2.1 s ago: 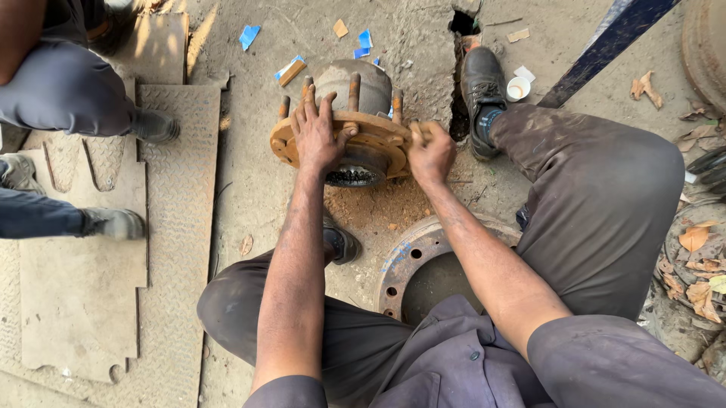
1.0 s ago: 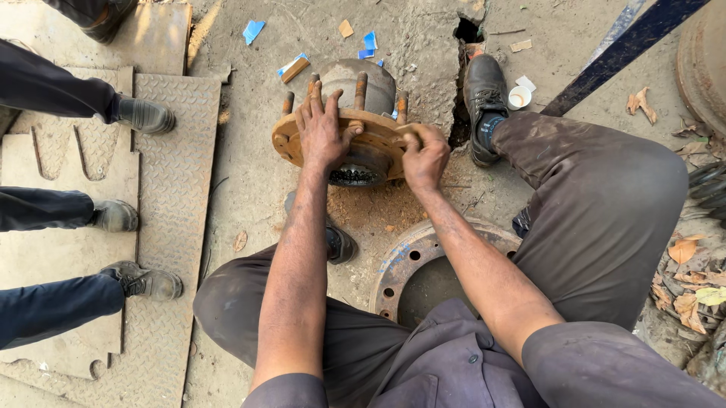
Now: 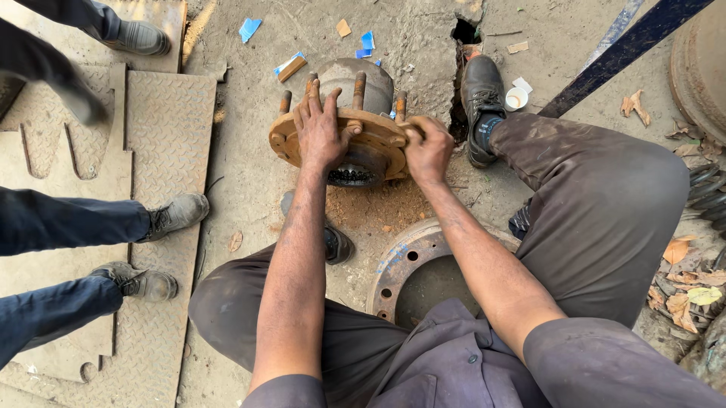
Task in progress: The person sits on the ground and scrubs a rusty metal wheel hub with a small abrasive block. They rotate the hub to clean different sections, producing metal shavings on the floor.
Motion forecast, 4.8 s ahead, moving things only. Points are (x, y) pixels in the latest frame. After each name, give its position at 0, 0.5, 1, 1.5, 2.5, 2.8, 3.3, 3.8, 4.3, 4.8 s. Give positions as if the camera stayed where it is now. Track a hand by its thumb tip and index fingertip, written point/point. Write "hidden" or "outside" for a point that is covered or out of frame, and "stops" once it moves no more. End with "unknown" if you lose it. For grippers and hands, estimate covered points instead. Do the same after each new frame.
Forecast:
rusty metal wheel hub: (348, 125) (349, 125) (347, 127) (344, 130) (339, 136) (339, 137) (336, 134) stops
small brown abrasive block: (408, 127) (406, 126) (400, 121) (387, 116) (394, 113) (378, 109) (376, 107) (367, 104) (362, 113) (389, 106)
right hand: (413, 124)/(409, 124) (410, 125)/(406, 124) (404, 119)/(400, 118) (392, 117)/(390, 114) (397, 114)/(395, 109) (384, 112)/(376, 106) (382, 107)/(377, 105) (377, 105)/(373, 103) (370, 112)/(366, 111) (392, 115)/(390, 108)

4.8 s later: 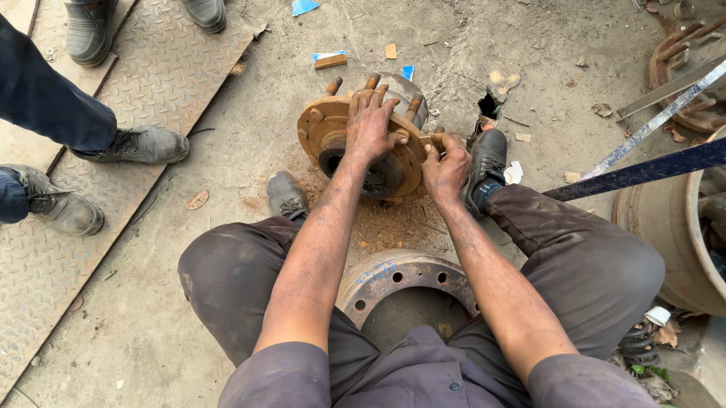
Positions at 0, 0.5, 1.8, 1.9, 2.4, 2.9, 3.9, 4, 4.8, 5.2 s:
rusty metal wheel hub: (370, 137) (367, 139) (357, 144) (359, 143) (357, 145) stops
small brown abrasive block: (433, 141) (433, 134) (394, 113) (377, 102) (385, 107) (380, 108) (371, 96) (378, 100) (370, 96) (376, 102)
left hand: (402, 145)/(395, 100) (401, 142)/(391, 91) (378, 123)/(334, 88) (375, 121)/(334, 87) (378, 127)/(331, 84) (377, 126)/(325, 81) (372, 122)/(321, 77) stops
right hand: (432, 149)/(433, 142) (433, 135)/(431, 129) (396, 113)/(394, 112) (380, 103)/(376, 101) (383, 111)/(383, 104) (382, 108)/(376, 104) (376, 102)/(370, 96) (380, 104)/(376, 99) (373, 99)/(368, 93) (378, 103)/(375, 97)

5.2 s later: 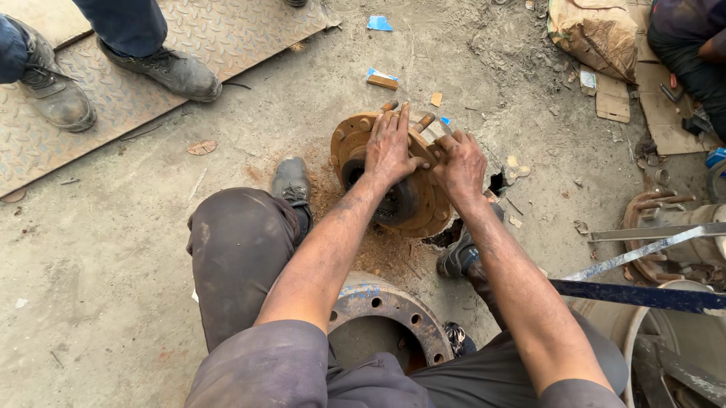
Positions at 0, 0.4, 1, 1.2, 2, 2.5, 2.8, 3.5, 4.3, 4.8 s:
rusty metal wheel hub: (397, 172) (398, 173) (401, 175) (401, 170) (420, 170) (432, 173) (437, 176) (427, 172) (418, 176) (426, 185)
small brown abrasive block: (437, 148) (434, 146) (441, 164) (453, 181) (461, 198) (462, 219) (459, 232) (462, 214) (458, 232) (476, 231)
left hand: (424, 168)/(400, 106) (425, 165)/(400, 104) (429, 170)/(402, 104) (428, 173)/(404, 105) (429, 171)/(415, 107) (429, 170)/(422, 109) (433, 171)/(432, 112) (434, 129)/(420, 122) (438, 161)/(427, 156) (468, 195)/(453, 169)
right hand: (438, 150)/(438, 145) (438, 149)/(434, 141) (438, 169)/(445, 159) (457, 185)/(455, 183) (458, 201)/(465, 196) (462, 216)/(462, 217) (456, 221)/(447, 229) (459, 212)/(460, 212) (456, 228)/(457, 230) (476, 228)/(475, 229)

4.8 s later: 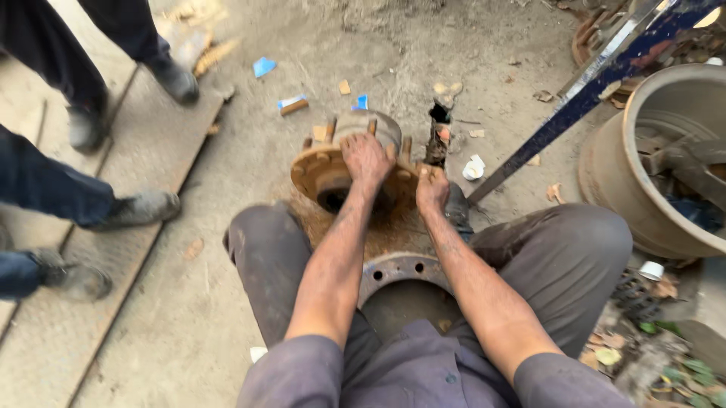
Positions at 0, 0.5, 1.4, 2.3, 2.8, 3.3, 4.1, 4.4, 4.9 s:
rusty metal wheel hub: (357, 165) (359, 171) (357, 176) (348, 179) stops
small brown abrasive block: (427, 169) (408, 159) (401, 150) (361, 156) (387, 160) (394, 159) (369, 153) (395, 159) (384, 155)
left hand: (392, 148)/(365, 138) (374, 138)/(361, 138) (347, 135)/(325, 138) (310, 135)/(335, 153) (329, 140)/(331, 144) (339, 147)/(325, 138) (341, 155)/(328, 140) (344, 156)/(330, 135) (333, 155)/(328, 139)
right hand: (424, 167)/(426, 167) (403, 162)/(405, 161) (397, 148)/(394, 150) (362, 158)/(363, 156) (386, 162)/(385, 159) (393, 161)/(392, 160) (371, 154)/(373, 150) (393, 160)/(392, 159) (385, 157)/(384, 156)

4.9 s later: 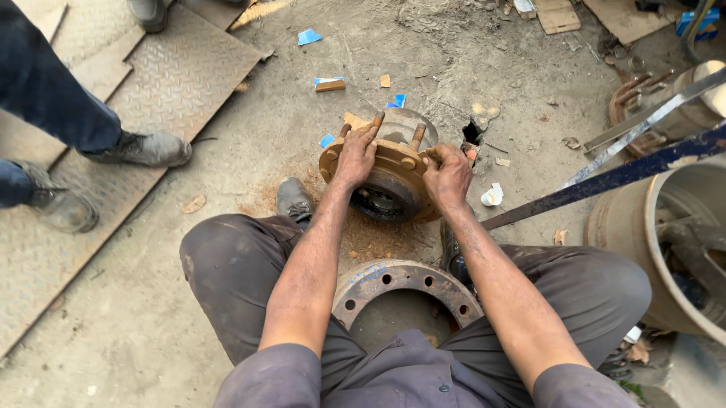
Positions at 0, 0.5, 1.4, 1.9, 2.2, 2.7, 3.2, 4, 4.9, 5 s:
rusty metal wheel hub: (388, 167) (385, 162) (385, 164) (383, 167) (395, 168) (413, 170) (415, 170) (418, 169) (412, 168) (411, 168)
small brown abrasive block: (430, 155) (417, 144) (431, 149) (419, 142) (411, 143) (391, 139) hidden hidden hidden hidden
left hand: (375, 143)/(373, 126) (376, 142)/(378, 127) (408, 161)/(428, 129) (399, 147)/(409, 138) (393, 144)/(403, 135) (388, 142)/(395, 135) (416, 162)/(429, 154) (407, 151)/(419, 147) (419, 158)/(425, 154) (414, 155)/(423, 148)
right hand: (430, 157)/(430, 156) (417, 146)/(415, 143) (427, 156)/(428, 146) (425, 148)/(428, 141) (428, 149)/(430, 142) (450, 150)/(455, 139) (457, 152)/(461, 146) (457, 149)/(458, 148) (453, 149)/(452, 149) (453, 147)/(454, 144)

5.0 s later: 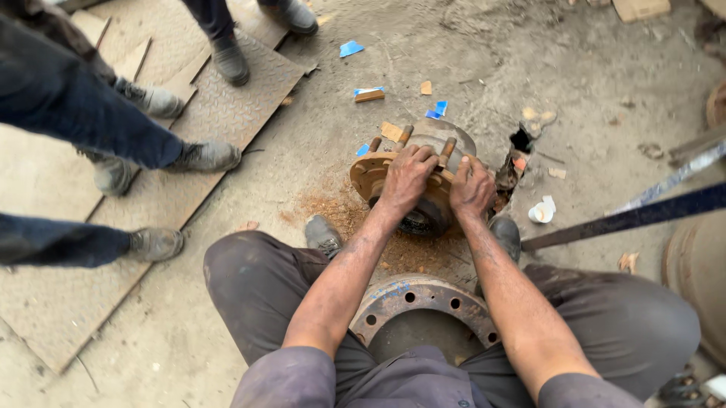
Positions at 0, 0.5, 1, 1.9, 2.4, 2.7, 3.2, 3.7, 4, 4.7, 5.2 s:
small brown abrasive block: hidden hidden hidden (354, 146) (361, 140) (358, 147) (363, 146) (360, 148) (373, 148) (349, 155) (353, 153)
left hand: (425, 166)/(434, 159) (396, 156)/(405, 150) (373, 148)/(379, 145) (359, 143)/(359, 137) (362, 139)/(367, 135) (360, 146)/(363, 143) (363, 145)/(365, 143) (361, 152)/(360, 148) (374, 150)/(375, 146) (358, 154)/(353, 156) (365, 152)/(356, 157)
right hand: (467, 158)/(470, 154) (466, 156)/(467, 154) (470, 154)/(470, 158) (474, 149)/(471, 151) (478, 144)/(476, 146) (477, 144)/(472, 150) (475, 149)/(469, 163) stops

